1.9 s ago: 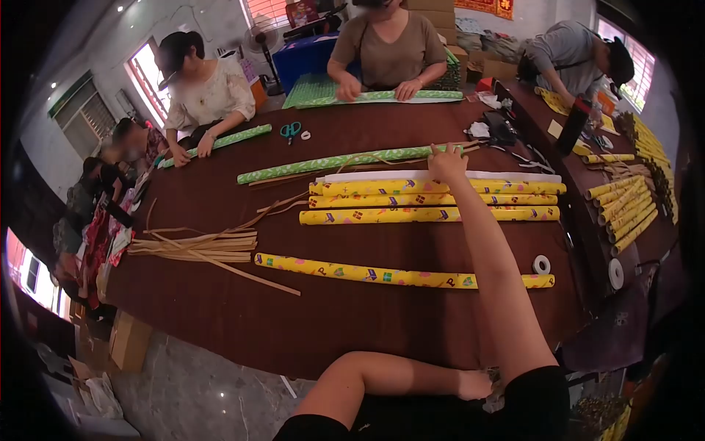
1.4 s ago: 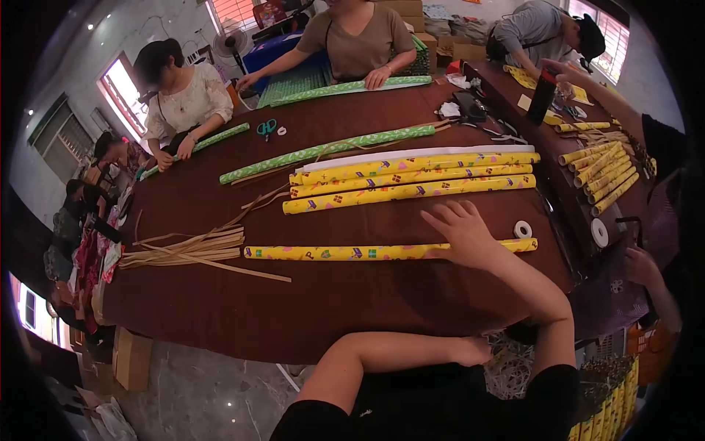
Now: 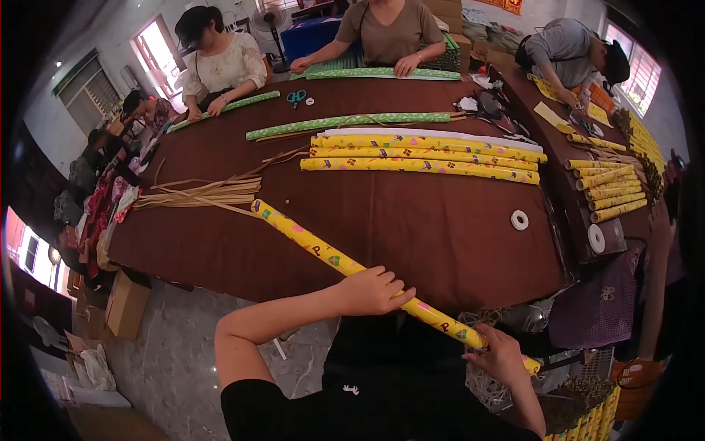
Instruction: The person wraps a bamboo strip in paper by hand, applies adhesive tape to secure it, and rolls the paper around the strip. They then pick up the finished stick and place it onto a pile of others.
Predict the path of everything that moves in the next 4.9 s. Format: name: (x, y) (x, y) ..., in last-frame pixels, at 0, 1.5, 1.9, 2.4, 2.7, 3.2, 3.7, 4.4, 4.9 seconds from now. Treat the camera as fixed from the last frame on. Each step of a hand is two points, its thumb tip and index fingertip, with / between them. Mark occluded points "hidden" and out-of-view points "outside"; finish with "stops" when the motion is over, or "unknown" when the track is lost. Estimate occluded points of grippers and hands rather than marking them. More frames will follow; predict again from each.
yellow patterned paper-wrapped stick: (380, 288) (381, 292) (383, 294) (384, 257) (387, 240) (431, 218) (540, 235) (583, 229) (612, 178)
left hand: (394, 300)/(409, 289) (402, 311)/(417, 298) (402, 311)/(415, 299) (404, 290)/(418, 275) (424, 351)/(441, 346) (440, 333)/(455, 323) (474, 384)/(496, 335) (511, 302)/(524, 271) (468, 257)/(471, 241)
right hand: (468, 352)/(479, 329) (469, 356)/(478, 341) (472, 356)/(482, 338) (452, 348)/(463, 336) (413, 312)/(414, 316) (471, 363)/(477, 352) (516, 337)/(510, 336) (575, 246)/(602, 245) (598, 172)/(613, 179)

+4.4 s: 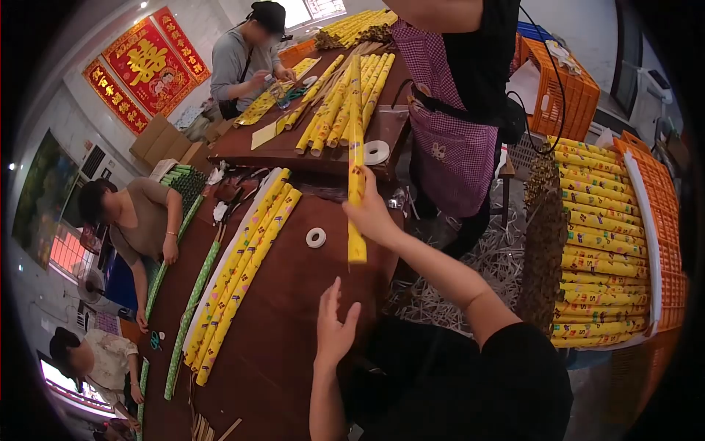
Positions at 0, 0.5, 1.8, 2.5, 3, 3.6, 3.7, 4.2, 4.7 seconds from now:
yellow patterned paper-wrapped stick: (356, 165) (334, 99) hidden hidden hidden hidden hidden hidden hidden
yellow patterned paper roll with white flap: (240, 280) (240, 280) (248, 288) (250, 285) (271, 314) (319, 350) (321, 352) (324, 359) (323, 344)
left hand: (359, 305)/(338, 279) (315, 312)/(303, 302) (197, 332)/(180, 343) (192, 365)/(178, 369) (248, 363)/(235, 353) (299, 402)/(284, 389) (301, 405)/(287, 391) (295, 415)/(283, 401) (284, 421)/(272, 406)
right hand: (345, 204)/(362, 163) (315, 121)/(332, 102) (273, 245)/(256, 241) (271, 246)/(260, 243) (300, 263)/(279, 259) (351, 287)/(333, 283) (352, 286)/(334, 284) (360, 303)/(337, 299) (331, 298)/(329, 295)

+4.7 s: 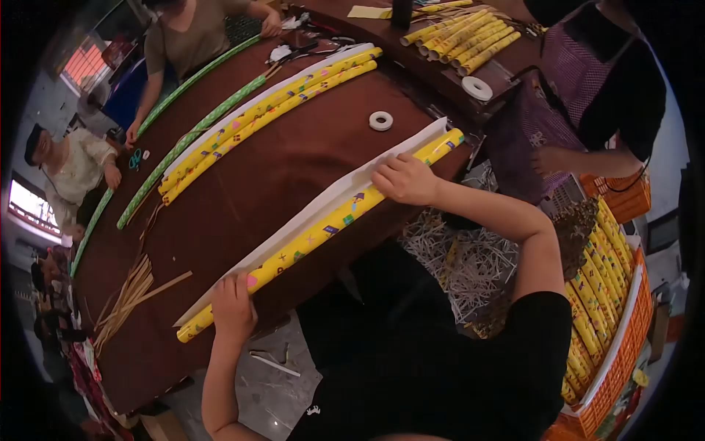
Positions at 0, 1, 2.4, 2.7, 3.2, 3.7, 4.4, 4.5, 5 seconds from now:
yellow patterned paper roll with white flap: (325, 228) (340, 229) (346, 211) (347, 211) (343, 213) (331, 223) (297, 249) (294, 252) (288, 260)
small white tape roll: (380, 120) (380, 120) (380, 120) (380, 120) (380, 120) (380, 120) (319, 142) (266, 217) (211, 284)
left hand: (246, 297)/(244, 273) (267, 286)/(265, 267) (285, 271)/(279, 250) (285, 273)/(280, 250) (284, 273)/(277, 248) (284, 273)/(279, 250) (283, 273)/(272, 249) (282, 273)/(269, 251) (284, 275)/(273, 260)
right hand: (381, 183)/(383, 178) (389, 207)/(386, 188) (440, 124)/(436, 124) (440, 130)/(434, 127) (436, 130)/(431, 125) (444, 115)/(439, 107) (331, 146)/(327, 142) (274, 212)/(270, 212) (211, 282)/(215, 284)

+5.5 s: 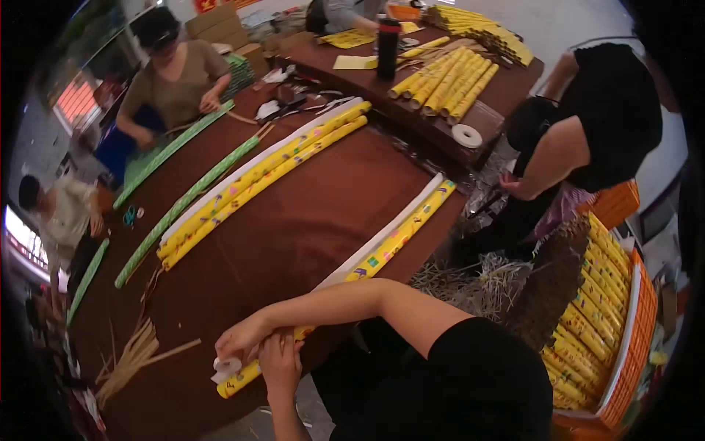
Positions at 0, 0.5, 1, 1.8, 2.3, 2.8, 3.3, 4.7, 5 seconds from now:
yellow patterned paper roll with white flap: (350, 281) (351, 278) (324, 305) (308, 321) (312, 316) (311, 315) (314, 315) (321, 312) (321, 312)
small white tape roll: (228, 365) (235, 361) (236, 374) (237, 372) (239, 362) (239, 356) (244, 352) hidden hidden
left hand: (299, 344)/(289, 328) (260, 367)/(248, 361) (231, 382)/(222, 379) (226, 388)/(221, 386) (222, 385)/(221, 384) (220, 381)/(219, 381) (216, 377)/(215, 377) stops
right hand: (219, 359)/(227, 365) (227, 368)/(237, 367) (242, 378)/(243, 371) (253, 380)/(245, 371) (242, 376)/(245, 361) (237, 368)/(237, 354) (248, 366)/(242, 363) (243, 354)/(247, 352) (244, 354)/(245, 353)

